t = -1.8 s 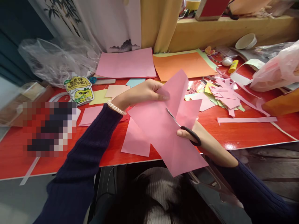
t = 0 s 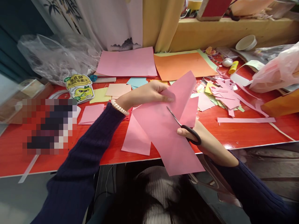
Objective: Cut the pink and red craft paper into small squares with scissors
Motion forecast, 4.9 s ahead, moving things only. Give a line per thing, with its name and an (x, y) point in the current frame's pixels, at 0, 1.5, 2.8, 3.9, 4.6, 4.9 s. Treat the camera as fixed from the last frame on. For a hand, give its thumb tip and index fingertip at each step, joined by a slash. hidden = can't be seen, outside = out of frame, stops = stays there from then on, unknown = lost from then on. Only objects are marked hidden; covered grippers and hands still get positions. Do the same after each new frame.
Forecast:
black-handled scissors: (184, 128) (186, 129) (182, 127) (182, 126) hidden (212, 141)
large pink paper sheet: (170, 126) (166, 132) (166, 134) (165, 131) (158, 127) (149, 136)
left hand: (174, 101)/(174, 103) (163, 111)/(180, 104) (166, 114)/(181, 106) (167, 118)/(184, 109) (153, 114)/(172, 105) (138, 108)/(151, 114)
right hand: (174, 130)/(173, 127) (171, 136)/(174, 114) (171, 128)/(170, 108) (172, 128)/(171, 112) (257, 189)/(214, 118) (187, 143)/(186, 124)

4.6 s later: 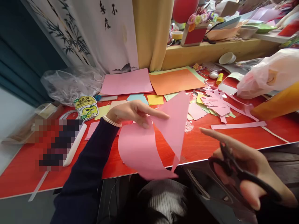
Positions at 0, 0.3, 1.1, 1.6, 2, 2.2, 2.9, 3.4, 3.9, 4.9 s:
black-handled scissors: (236, 171) (197, 148) (191, 131) stops
large pink paper sheet: (154, 138) (148, 147) (156, 147) (154, 158) (153, 156) (152, 157) (159, 154) (171, 153) (169, 140) (164, 130)
pink paper strip: (136, 146) (136, 146) (136, 146) (136, 146) (145, 126) (146, 127) (155, 163) hidden hidden hidden
left hand: (149, 128)/(165, 118) (137, 123)/(149, 127) (149, 114)/(157, 116) (140, 127)/(146, 125) (144, 120)/(144, 116) (146, 115)/(145, 115) (136, 138)/(134, 137) (141, 150)/(124, 130) (144, 150)/(131, 134) (140, 143)/(138, 136)
right hand: (234, 187)/(201, 128) (183, 152)/(181, 134) (192, 136)/(195, 122) (192, 136)/(192, 128) (176, 176)/(173, 182) (173, 173)/(177, 184) (186, 179)/(177, 180) (205, 155)/(195, 150) (194, 142)/(193, 137) (190, 133)/(189, 128)

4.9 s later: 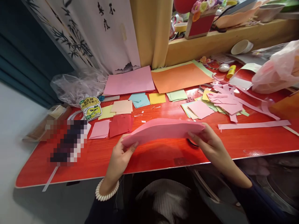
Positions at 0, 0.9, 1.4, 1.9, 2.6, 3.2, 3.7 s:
large pink paper sheet: (163, 131) (159, 139) (159, 142) (160, 141) (169, 133) (178, 127) (178, 126)
red paper square: (121, 124) (121, 124) (121, 124) (121, 124) (123, 124) (153, 133) (153, 132)
left hand: (138, 144)/(136, 137) (136, 146)/(135, 141) (133, 146)/(132, 140) (133, 150)/(136, 147) (122, 128)/(119, 119) (154, 127)/(156, 125) (148, 125)/(142, 114)
right hand: (190, 134)/(189, 128) (187, 135)/(182, 130) (186, 136)/(187, 141) (183, 141)/(176, 140) unknown

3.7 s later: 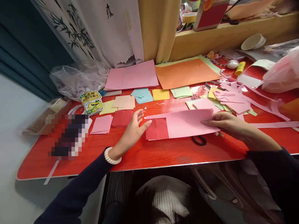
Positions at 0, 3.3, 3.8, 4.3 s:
large pink paper sheet: (182, 124) (157, 123) (163, 117) (164, 118)
red paper square: (157, 129) (134, 136) (139, 124) (141, 126)
left hand: (152, 121)/(145, 110) (133, 137)/(132, 134) (137, 125)/(134, 129) (139, 129)/(134, 133)
right hand: (201, 123)/(209, 130) (180, 118)/(183, 123) unknown

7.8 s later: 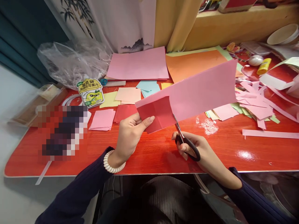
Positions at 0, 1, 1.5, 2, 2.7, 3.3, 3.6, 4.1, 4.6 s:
black-handled scissors: (183, 139) (184, 139) (185, 138) (185, 136) (187, 136) (186, 136) (186, 135) stops
large pink paper sheet: (190, 96) (195, 100) (192, 102) (194, 104) (185, 111) (185, 111) (189, 109) stops
red paper square: (156, 114) (159, 117) (161, 119) (162, 120) (164, 123) (164, 122) (165, 124) stops
left hand: (155, 117)/(156, 113) (157, 119)/(160, 112) (158, 120)/(162, 113) (161, 121)/(163, 117) (163, 123)/(165, 121) (162, 123)/(164, 123) (162, 124)/(164, 125) stops
right hand: (176, 144)/(173, 140) (177, 143)/(173, 140) (178, 140)/(173, 138) (179, 140)/(179, 131) (180, 139)/(182, 132) (178, 136)/(181, 132) (180, 133)/(181, 134) (177, 134)/(181, 132) (180, 131)/(183, 136)

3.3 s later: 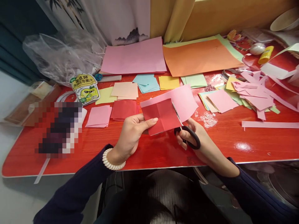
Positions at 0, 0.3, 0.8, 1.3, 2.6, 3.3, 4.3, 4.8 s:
black-handled scissors: (184, 129) (185, 128) (184, 128) (185, 126) (182, 125) (184, 122) (185, 111) (207, 92)
large pink paper sheet: (183, 103) (187, 100) (187, 101) (187, 101) (188, 97) (188, 97) (177, 97) (177, 97)
red paper square: (161, 116) (162, 118) (161, 118) (162, 119) (161, 121) (164, 122) (161, 138) (167, 105)
left hand: (159, 117)/(162, 117) (159, 118)/(161, 119) (159, 119)/(161, 120) (160, 120)/(162, 121) (158, 120)/(145, 131) (160, 124)/(157, 131) (158, 134)/(149, 135) (173, 108)/(177, 111)
right hand: (176, 130)/(179, 126) (178, 127)/(180, 127) (174, 128)/(180, 126) (178, 125)/(182, 130) (173, 124)/(180, 125) (177, 121)/(182, 124) (170, 123)/(179, 112) (183, 101)/(197, 93)

